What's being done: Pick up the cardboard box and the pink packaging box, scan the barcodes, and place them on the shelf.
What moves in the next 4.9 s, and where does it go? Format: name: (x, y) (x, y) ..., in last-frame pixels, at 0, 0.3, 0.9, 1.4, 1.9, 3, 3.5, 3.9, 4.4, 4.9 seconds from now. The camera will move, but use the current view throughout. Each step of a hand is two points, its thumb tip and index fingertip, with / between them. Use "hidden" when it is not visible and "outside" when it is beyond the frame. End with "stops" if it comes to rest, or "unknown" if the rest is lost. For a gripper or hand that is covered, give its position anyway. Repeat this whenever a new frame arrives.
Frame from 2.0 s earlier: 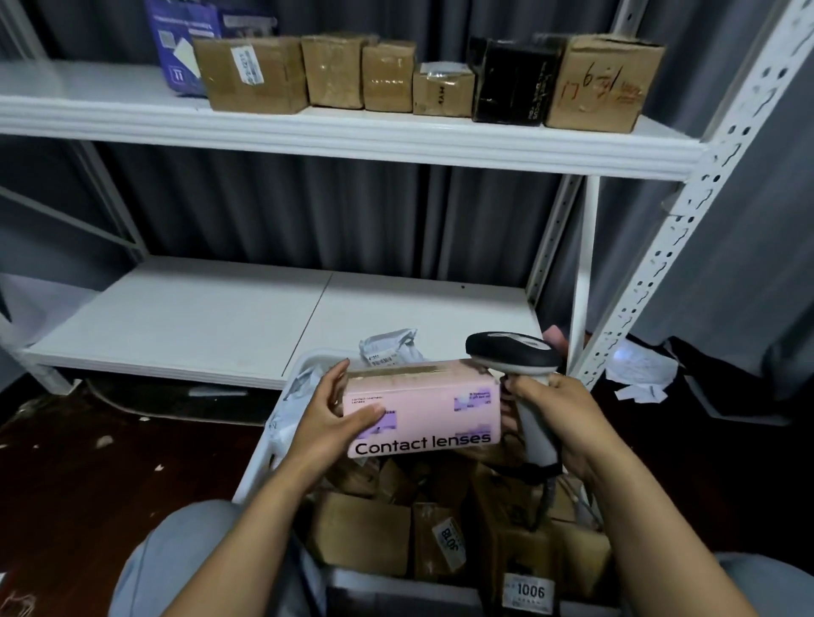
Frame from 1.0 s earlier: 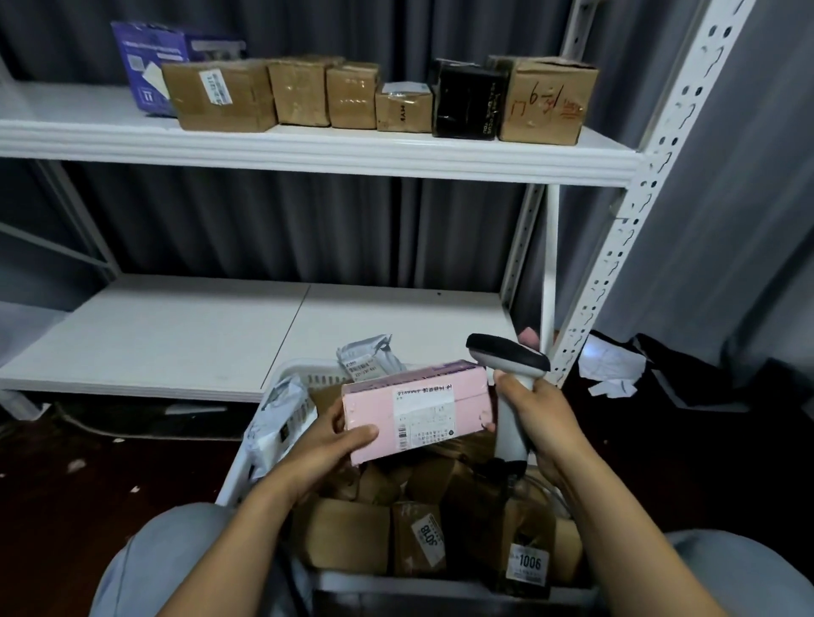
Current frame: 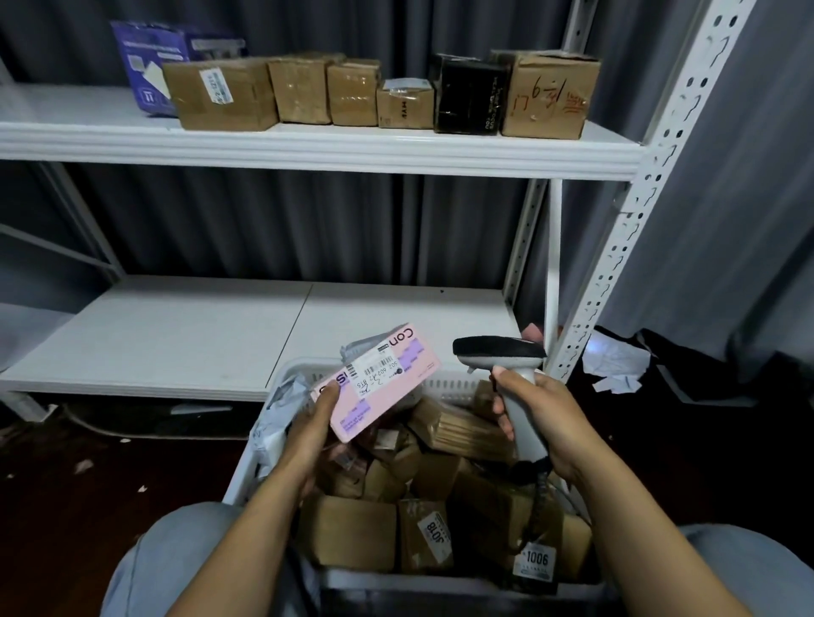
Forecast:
pink contact lenses box: (376, 380) (385, 399) (383, 392) (373, 366) (349, 257) (397, 99) (407, 95) (409, 95) (407, 104) (407, 104)
handheld barcode scanner: (505, 364) (507, 372) (513, 365) (489, 313) (457, 201) (544, 87) (530, 85) (531, 87) (535, 169) (487, 383)
left hand: (336, 385)/(351, 395) (352, 398)/(336, 397) (346, 398)/(340, 397) (332, 364)/(324, 373) (283, 299)/(257, 245) (423, 122)/(370, 57) (414, 102)/(390, 60) (409, 104)/(395, 58) (406, 195)/(388, 157) (388, 443)/(381, 406)
right hand: (493, 367)/(496, 390) (493, 383)/(508, 409) (498, 376)/(516, 399) (470, 312)/(471, 329) (434, 190)/(432, 215) (521, 82)/(525, 112) (511, 87)/(518, 111) (510, 90)/(516, 120) (519, 191)/(529, 203) (480, 406)/(492, 411)

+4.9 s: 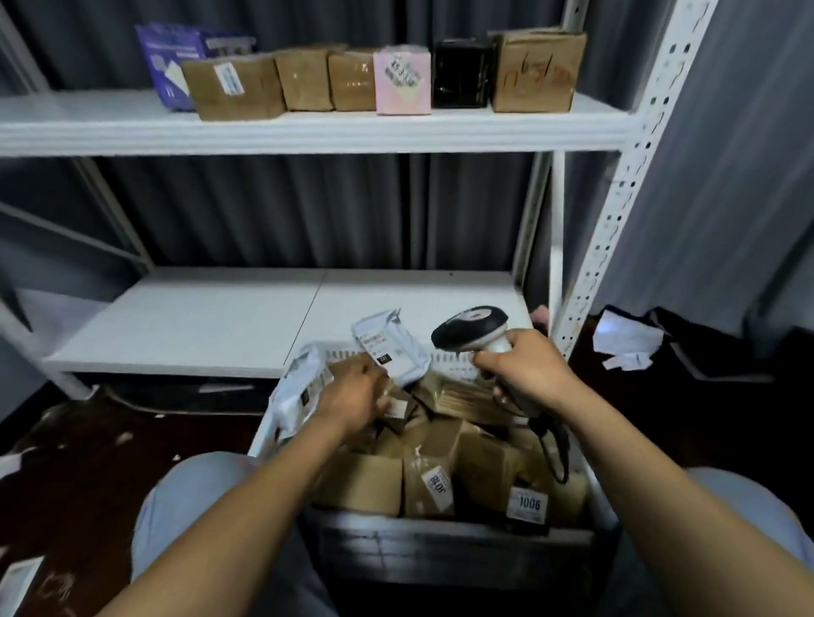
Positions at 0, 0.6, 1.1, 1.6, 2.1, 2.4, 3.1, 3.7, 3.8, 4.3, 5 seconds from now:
handheld barcode scanner: (477, 336) (413, 408) (427, 375) (446, 354) (453, 356) (458, 351) (460, 344) (477, 298) (484, 273) (457, 127) (444, 72)
plain cardboard box with shipping label: (360, 482) (350, 479) (345, 407) (382, 378) (365, 388) (356, 382) (362, 383) (410, 321) (418, 295) (360, 163) (313, 78)
left hand: (391, 398)/(386, 367) (338, 513)/(350, 444) (334, 415)/(325, 391) (376, 420)/(366, 387) (371, 422)/(324, 371) (360, 415)/(315, 368) (363, 414)/(323, 370) (378, 327)/(380, 326) (386, 299)/(386, 297) (332, 157)/(332, 157) (318, 75)/(274, 102)
right hand: (470, 356)/(482, 361) (410, 428)/(421, 432) (415, 392)/(421, 395) (431, 367)/(428, 364) (442, 370)/(451, 384) (449, 365)/(459, 377) (448, 359)/(456, 373) (460, 307)/(462, 316) (468, 282)/(467, 287) (432, 141)/(429, 151) (423, 91)/(426, 101)

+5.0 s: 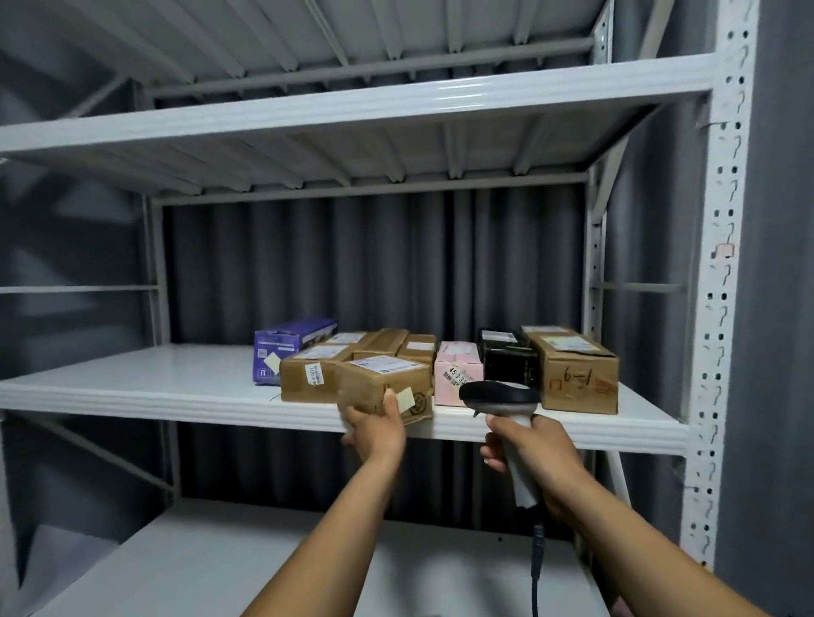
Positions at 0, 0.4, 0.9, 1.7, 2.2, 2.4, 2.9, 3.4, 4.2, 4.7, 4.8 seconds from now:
handheld barcode scanner: (502, 406) (511, 394) (522, 388) (516, 392) (521, 471) (509, 573) outside outside outside outside outside
plain cardboard box with shipping label: (384, 388) (386, 385) (393, 381) stops
left hand: (391, 392)/(349, 403) (406, 394)/(374, 354) (412, 397)/(403, 364) (420, 393)/(419, 349) (409, 486)/(407, 439) outside/(387, 562) outside outside outside outside outside
right hand: (484, 420)/(487, 427) (493, 405)/(498, 409) (506, 399)/(508, 404) (502, 402)/(507, 406) (513, 491)/(523, 500) (504, 601)/(515, 606) outside outside outside outside outside

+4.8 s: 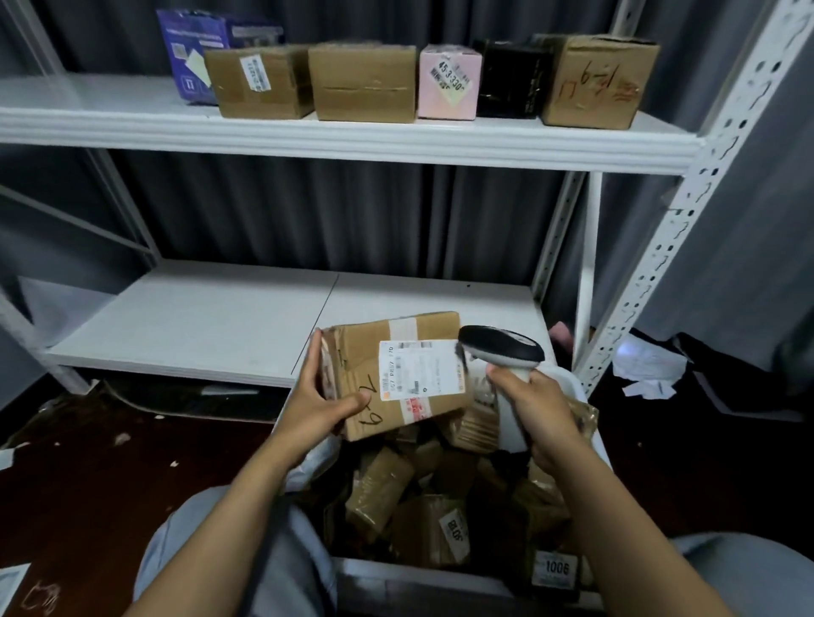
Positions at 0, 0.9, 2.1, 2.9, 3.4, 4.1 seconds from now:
handheld barcode scanner: (504, 356) (514, 347) (373, 173) (227, 79) (221, 20) (269, 40)
cardboard box marked 6-2 with red and white tape: (397, 374) (371, 366) (154, 254) outside outside (109, 37)
left hand: (370, 394)/(319, 327) (351, 392)/(290, 325) (231, 308)/(159, 228) (69, 202)/outside (93, 60)/outside (159, 81)/(109, 43)
right hand: (488, 363)/(486, 369) (497, 359)/(505, 380) (349, 183)/(356, 188) (201, 94)/(221, 98) (213, 42)/(224, 50) (262, 60)/(272, 64)

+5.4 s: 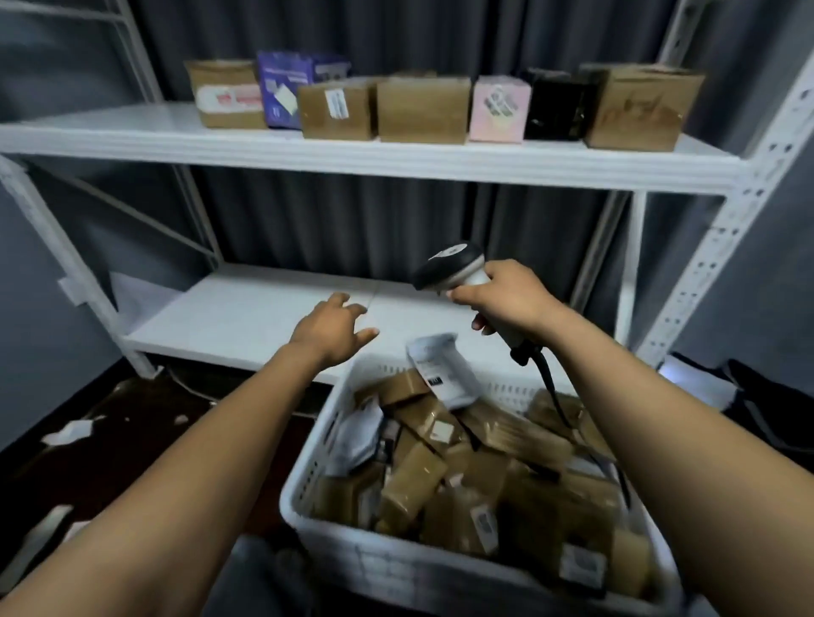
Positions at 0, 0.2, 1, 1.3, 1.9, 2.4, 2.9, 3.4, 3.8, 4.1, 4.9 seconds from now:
handheld barcode scanner: (457, 274) (520, 350) (665, 479) (625, 479) (632, 479) (620, 445) (601, 422) (613, 396) (637, 390) (618, 386) (387, 209)
P&G cardboard box with green stripe: (557, 530) (557, 530) (574, 540) (541, 529) (527, 517) (554, 452) (520, 421) (477, 409) (476, 411) (481, 407) (329, 244)
left hand: (376, 326)/(362, 305) (432, 401)/(425, 373) (562, 525)/(568, 476) (514, 497)/(527, 478) (515, 504)/(462, 465) (521, 435)/(494, 404) (526, 437)/(429, 376) (479, 417)/(415, 356) (475, 422)/(415, 357) (476, 411)/(425, 361) (322, 231)/(279, 236)
right hand: (449, 294)/(462, 294) (517, 373)/(529, 372) (658, 501)/(668, 509) (617, 500)/(624, 504) (616, 495)/(626, 504) (602, 455)/(599, 449) (582, 435)/(578, 430) (599, 415)/(614, 437) (620, 407)/(639, 432) (602, 404)/(619, 424) (376, 221)/(374, 217)

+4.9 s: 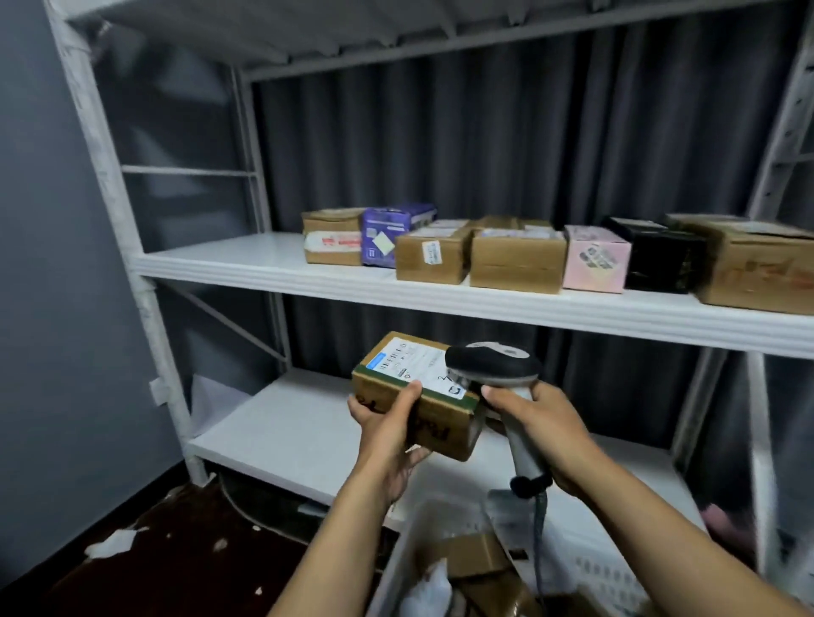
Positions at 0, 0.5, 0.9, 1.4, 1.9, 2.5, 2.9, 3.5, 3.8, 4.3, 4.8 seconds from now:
handheld barcode scanner: (496, 375) (454, 258) (464, 249) (478, 252) (530, 291) (789, 587) outside outside outside (759, 601) (710, 587)
P&G cardboard box with green stripe: (420, 393) (341, 261) (357, 258) (361, 255) (353, 249) stops
taped cardboard box with orange-edged label: outside outside outside outside outside outside outside outside outside (804, 616) (700, 589)
left hand: (419, 386)/(370, 382) (341, 231)/(285, 262) (369, 248)/(306, 251) (384, 272)/(355, 234) (418, 288)/(399, 256) (615, 589)/(589, 530) outside/(698, 606) outside/(724, 597) outside/(705, 567) (621, 557)/(602, 529) outside/(548, 537)
right hand: (483, 387)/(482, 383) (442, 271)/(447, 277) (455, 262)/(461, 267) (467, 266)/(474, 271) (523, 313)/(532, 316) outside outside outside outside (735, 614)/(719, 613) (693, 608)/outside

